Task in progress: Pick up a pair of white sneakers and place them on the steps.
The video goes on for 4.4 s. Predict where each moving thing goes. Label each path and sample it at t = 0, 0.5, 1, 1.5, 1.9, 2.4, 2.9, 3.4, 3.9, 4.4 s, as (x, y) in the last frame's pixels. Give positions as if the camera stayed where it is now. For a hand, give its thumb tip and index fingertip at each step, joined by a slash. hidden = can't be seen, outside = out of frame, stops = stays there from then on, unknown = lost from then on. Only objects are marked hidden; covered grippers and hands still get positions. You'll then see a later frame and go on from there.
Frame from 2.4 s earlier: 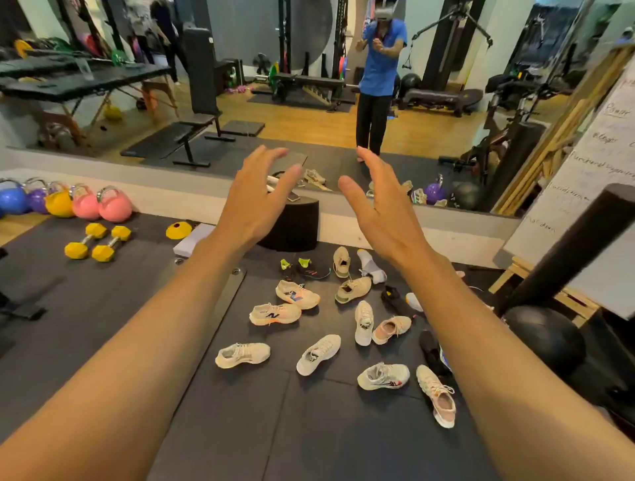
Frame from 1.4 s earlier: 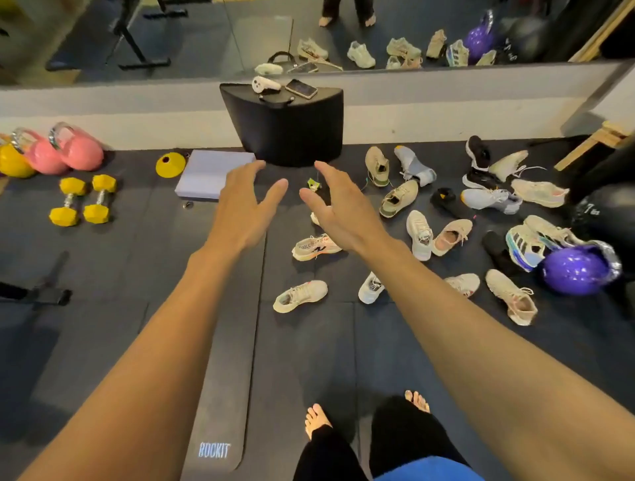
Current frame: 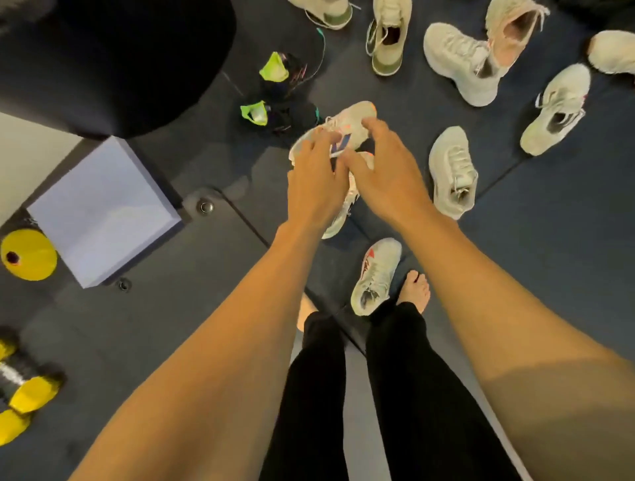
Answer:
white sneaker with navy and orange accents: (345, 200) (347, 186) (294, 218) (272, 195) (277, 201) (291, 202) (291, 220) (291, 224) outside hidden
white sneaker with navy and orange accents: (339, 131) (339, 131) (339, 131) (324, 146) (337, 174) (352, 172) (319, 204) (320, 212) outside hidden
left hand: (344, 152)/(343, 135) (341, 233)/(332, 224) (305, 248)/(307, 245) (284, 217)/(289, 214) (283, 214)/(286, 220) (311, 229)/(315, 232) (312, 264)/(311, 258) (306, 240)/(301, 236) unknown
right hand: (349, 146)/(363, 112) (340, 209)/(346, 188) (306, 177)/(307, 162) (307, 173)/(306, 181) (343, 180)/(344, 181) (350, 175)/(351, 176) (325, 242)/(327, 236) (321, 230)/(319, 222) unknown

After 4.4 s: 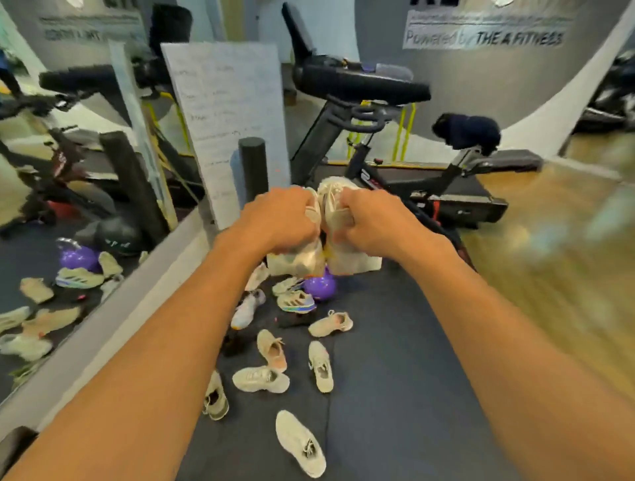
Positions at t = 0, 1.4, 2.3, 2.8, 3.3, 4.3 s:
white sneaker with navy and orange accents: (301, 250) outside outside outside outside outside
white sneaker with navy and orange accents: (344, 233) outside outside outside outside outside
left hand: (310, 229)/(303, 226) outside outside outside outside outside
right hand: (342, 229)/(343, 216) outside outside outside outside outside

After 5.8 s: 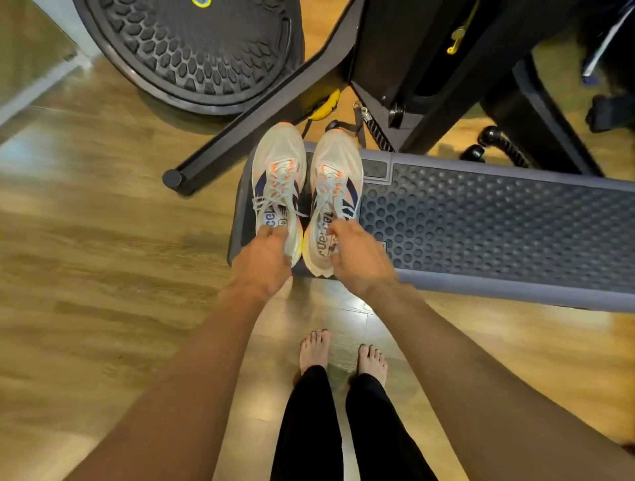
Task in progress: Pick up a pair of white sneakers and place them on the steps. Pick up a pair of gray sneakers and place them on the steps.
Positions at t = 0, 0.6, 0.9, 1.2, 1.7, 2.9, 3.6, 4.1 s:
white sneaker with navy and orange accents: (278, 190) (307, 185) (307, 185) hidden hidden hidden hidden hidden
white sneaker with navy and orange accents: (334, 198) (358, 170) (358, 170) hidden hidden hidden hidden hidden

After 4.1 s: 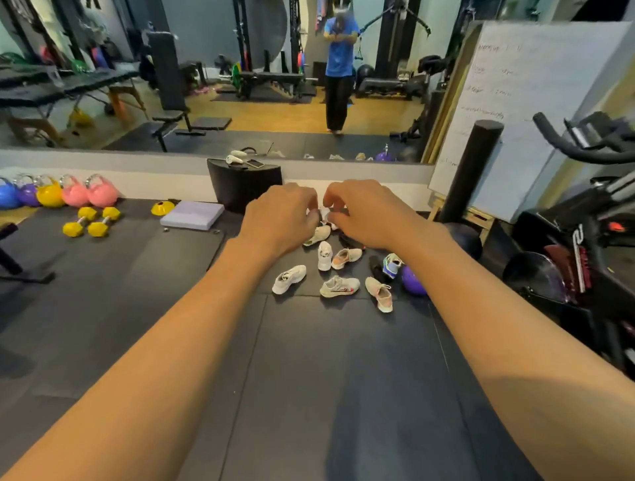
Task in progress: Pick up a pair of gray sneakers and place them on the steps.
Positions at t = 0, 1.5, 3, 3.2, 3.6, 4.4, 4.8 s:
gray sneaker with red logo: (231, 283) (231, 283) (231, 283) (228, 283) (232, 285) (249, 235) (233, 145)
gray sneaker with red logo: (339, 288) (339, 288) (254, 257) (249, 262) (251, 266) (263, 222) (249, 125)
left hand: (314, 206)/(313, 207) (324, 233)/(323, 233) (229, 273)/(228, 271) (219, 287)/(216, 284) (229, 286)/(226, 287) (255, 231)/(249, 226) (243, 138)/(235, 129)
right hand: (328, 212)/(324, 203) (329, 245)/(330, 244) (251, 268)/(252, 265) (247, 273)/(248, 269) (248, 275)/(249, 273) (260, 223)/(259, 221) (248, 133)/(250, 130)

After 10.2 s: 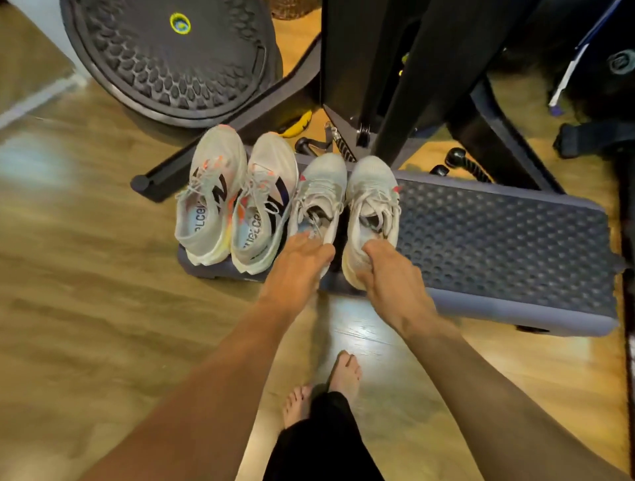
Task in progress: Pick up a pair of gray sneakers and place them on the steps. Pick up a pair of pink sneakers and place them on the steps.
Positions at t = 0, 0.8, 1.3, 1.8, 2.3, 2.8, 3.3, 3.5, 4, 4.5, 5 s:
gray sneaker with red logo: (319, 206) (323, 194) hidden hidden hidden hidden hidden hidden hidden hidden hidden
gray sneaker with red logo: (372, 213) (373, 201) (451, 237) (451, 237) hidden hidden hidden hidden hidden hidden hidden
left hand: (310, 270)/(321, 266) (333, 244)/(339, 243) unknown
right hand: (366, 269)/(367, 264) (370, 256)/(364, 236) unknown

